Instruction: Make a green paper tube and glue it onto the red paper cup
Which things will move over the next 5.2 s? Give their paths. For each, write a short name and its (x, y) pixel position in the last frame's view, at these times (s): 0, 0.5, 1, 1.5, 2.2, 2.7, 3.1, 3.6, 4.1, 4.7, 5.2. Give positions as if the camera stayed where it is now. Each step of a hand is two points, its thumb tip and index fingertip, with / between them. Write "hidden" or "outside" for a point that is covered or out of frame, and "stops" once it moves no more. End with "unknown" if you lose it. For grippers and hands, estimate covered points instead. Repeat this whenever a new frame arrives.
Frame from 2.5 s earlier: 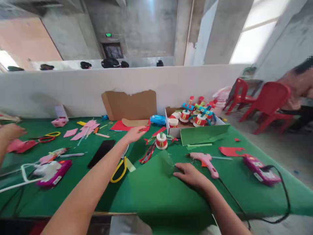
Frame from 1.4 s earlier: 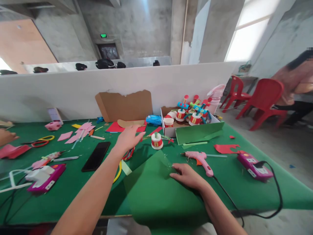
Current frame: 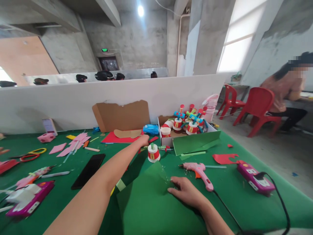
green paper sheet: (154, 206) (155, 207) (157, 209) (159, 210) (157, 210) (155, 208) (157, 206) (143, 195) stops
red and white paper cup craft: (154, 153) (154, 153) (154, 153) (148, 139) (145, 145) (141, 144) stops
red paper strip: (153, 140) (142, 135) (138, 138) hidden hidden hidden hidden hidden hidden hidden hidden
left hand: (152, 143)/(151, 141) (146, 141)/(144, 140) (153, 156)/(154, 146) (150, 141)/(149, 134) (146, 149)/(146, 141) (136, 173)/(139, 162) (128, 178)/(131, 174) (130, 177)/(128, 171) (129, 179)/(127, 174) stops
right hand: (169, 190)/(175, 191) (169, 190)/(175, 191) (168, 189)/(174, 191) (168, 189)/(176, 191) (168, 189)/(176, 190) (166, 188)/(175, 191) (167, 171)/(172, 176) (161, 166)/(163, 168) (161, 160)/(164, 164) (158, 160)/(163, 165) (161, 157)/(161, 158)

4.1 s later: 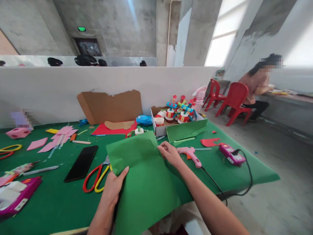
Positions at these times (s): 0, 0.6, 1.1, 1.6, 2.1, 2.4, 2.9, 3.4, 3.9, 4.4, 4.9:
green paper sheet: (143, 180) (143, 180) (144, 178) (148, 186) (148, 182) (149, 182) (149, 182) (149, 183) (149, 184) (151, 182) (152, 181)
left hand: (128, 165)/(126, 161) (130, 166)/(127, 161) (129, 166)/(127, 161) (142, 149)/(148, 140) (145, 141)/(146, 141) (145, 143)/(146, 142) (146, 142)/(147, 143) (146, 142)/(147, 143) (146, 142)/(147, 142) (144, 140)/(145, 142) (148, 139)/(148, 139)
right hand: (158, 146)/(160, 149) (155, 146)/(160, 151) (158, 144)/(158, 145) (145, 155)/(153, 153) (145, 145)/(147, 146) (146, 142)/(147, 144) (149, 141)/(148, 143) (149, 141)/(148, 143) (150, 140)/(148, 142) (147, 151)/(152, 150) (150, 144)/(152, 146)

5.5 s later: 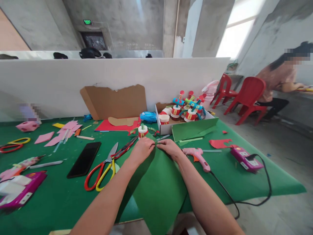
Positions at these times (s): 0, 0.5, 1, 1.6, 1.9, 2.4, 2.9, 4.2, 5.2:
green paper sheet: (156, 183) (155, 183) (152, 182) (154, 186) (154, 185) (157, 187) (158, 188) (163, 151) (153, 149)
left hand: (153, 145)/(155, 147) (151, 143)/(152, 145) (144, 154)/(144, 155) (152, 143)/(154, 144) (148, 138)/(149, 140) (157, 147)/(160, 148) (159, 149)/(161, 151) (120, 152)/(124, 148) (138, 162)/(138, 163)
right hand: (155, 146)/(155, 147) (154, 146)/(155, 147) (154, 146)/(154, 143) (154, 146)/(151, 144) (156, 150)/(155, 144) (162, 153)/(157, 146) (161, 152)/(157, 145) (175, 129)/(174, 122) (161, 168)/(159, 160)

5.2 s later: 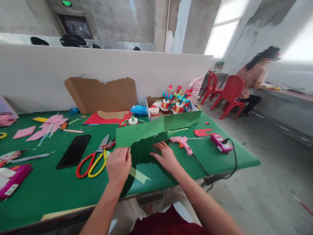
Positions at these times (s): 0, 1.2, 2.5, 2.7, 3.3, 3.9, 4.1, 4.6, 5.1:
green paper sheet: (143, 137) (141, 137) (146, 142) (147, 140) (146, 151) (146, 151) (147, 151) (148, 153) (143, 157)
scissors with one red and one yellow handle: (94, 159) (94, 159) (94, 159) (94, 159) (94, 159) (94, 159) (100, 160) (96, 161) (100, 150)
pale green paper strip: (138, 175) (138, 175) (123, 164) (121, 162) (96, 107) (107, 119) stops
red-handled pliers: (110, 144) (110, 144) (110, 144) (110, 144) (110, 144) (110, 144) (110, 144) (115, 133) (115, 135)
left hand: (128, 149)/(129, 149) (133, 150)/(135, 152) unknown

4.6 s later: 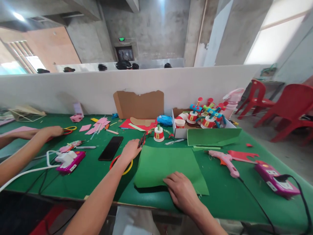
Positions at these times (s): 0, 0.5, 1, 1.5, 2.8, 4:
green paper sheet: (170, 168) (164, 171) (164, 171) (163, 169) (162, 165) (162, 162)
scissors with one red and one yellow handle: (124, 163) (128, 154) (127, 150) stops
left hand: (138, 148)/(138, 145) (123, 157)/(127, 154) (141, 163)/(149, 158) (142, 191)/(153, 185) (138, 169)/(138, 169) (167, 171)/(171, 174)
right hand: (169, 186)/(163, 185) (164, 189)/(161, 193) (163, 189)/(158, 188) (189, 191)/(177, 184) (171, 177)/(173, 177) (172, 177)/(174, 182)

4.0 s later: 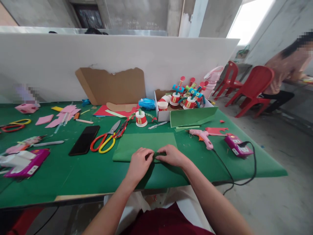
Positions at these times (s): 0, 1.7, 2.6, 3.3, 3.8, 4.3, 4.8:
green paper sheet: (146, 146) (138, 165) (146, 161) (155, 119) (145, 148) (152, 98) (164, 103)
scissors with one red and one yellow handle: (106, 139) (84, 180) (99, 189) (112, 126) (132, 102) (93, 78) (135, 115)
left hand: (151, 153)/(155, 156) (83, 192)/(81, 176) (116, 190)/(116, 173) (123, 129)/(119, 122) (136, 110)/(132, 100) (116, 80)/(100, 77) (148, 116)/(138, 115)
right hand: (157, 158)/(159, 162) (153, 198)/(151, 201) (151, 164)/(151, 158) (164, 119)/(167, 113) (156, 134)/(151, 127) (180, 114)/(180, 112) (194, 110)/(177, 111)

